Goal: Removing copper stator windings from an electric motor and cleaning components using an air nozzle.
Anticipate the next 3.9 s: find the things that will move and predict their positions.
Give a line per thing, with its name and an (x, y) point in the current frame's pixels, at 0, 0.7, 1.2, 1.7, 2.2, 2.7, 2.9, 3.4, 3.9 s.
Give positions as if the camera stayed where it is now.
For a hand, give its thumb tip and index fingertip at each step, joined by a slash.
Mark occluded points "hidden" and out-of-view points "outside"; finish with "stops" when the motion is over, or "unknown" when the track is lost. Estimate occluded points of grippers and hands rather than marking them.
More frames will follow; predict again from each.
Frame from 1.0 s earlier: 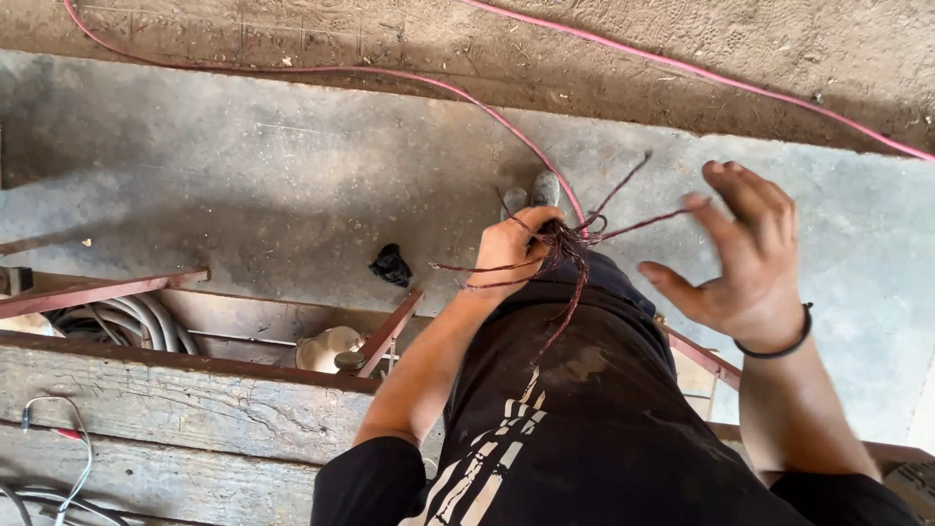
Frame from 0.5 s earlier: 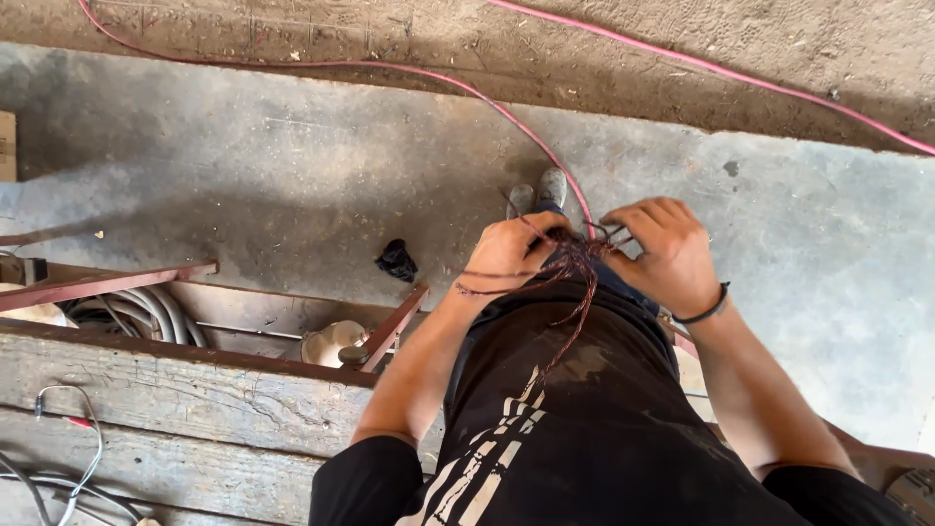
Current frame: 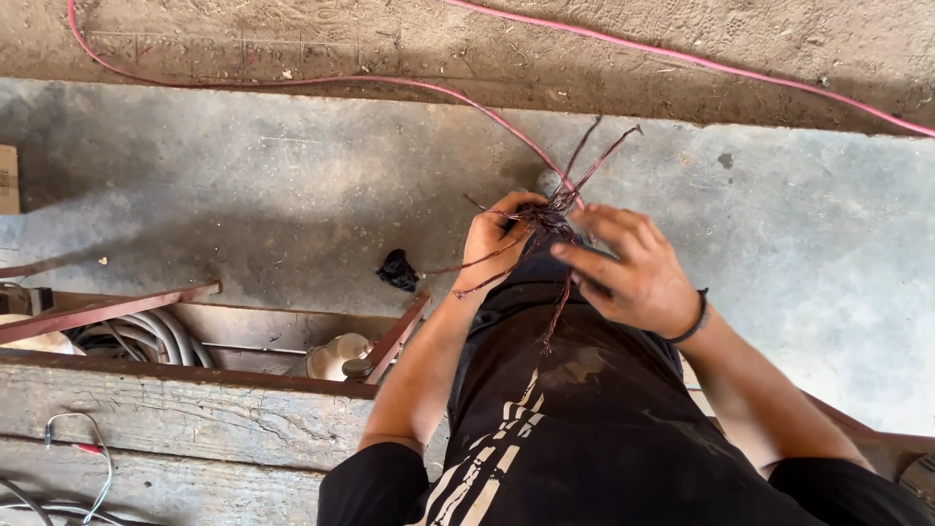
bundle of copper windings: (544, 219) (550, 223) (556, 228) (541, 216) (509, 192) (568, 239) (565, 249) (567, 244) (534, 234)
left hand: (530, 221)/(549, 201) (538, 235)/(551, 212) (544, 240)/(552, 213) (526, 222)/(529, 203) (500, 209)/(490, 193) (554, 284)/(553, 233) (535, 294)/(541, 189) (525, 269)/(555, 212) (523, 239)/(514, 190)
right hand: (574, 268)/(555, 248) (565, 273)/(557, 261) (580, 266)/(614, 214) (578, 275)/(574, 211) (565, 284)/(580, 227) (561, 271)/(581, 245) (562, 270)/(575, 238) (597, 223)/(601, 248) (561, 256)/(551, 233)

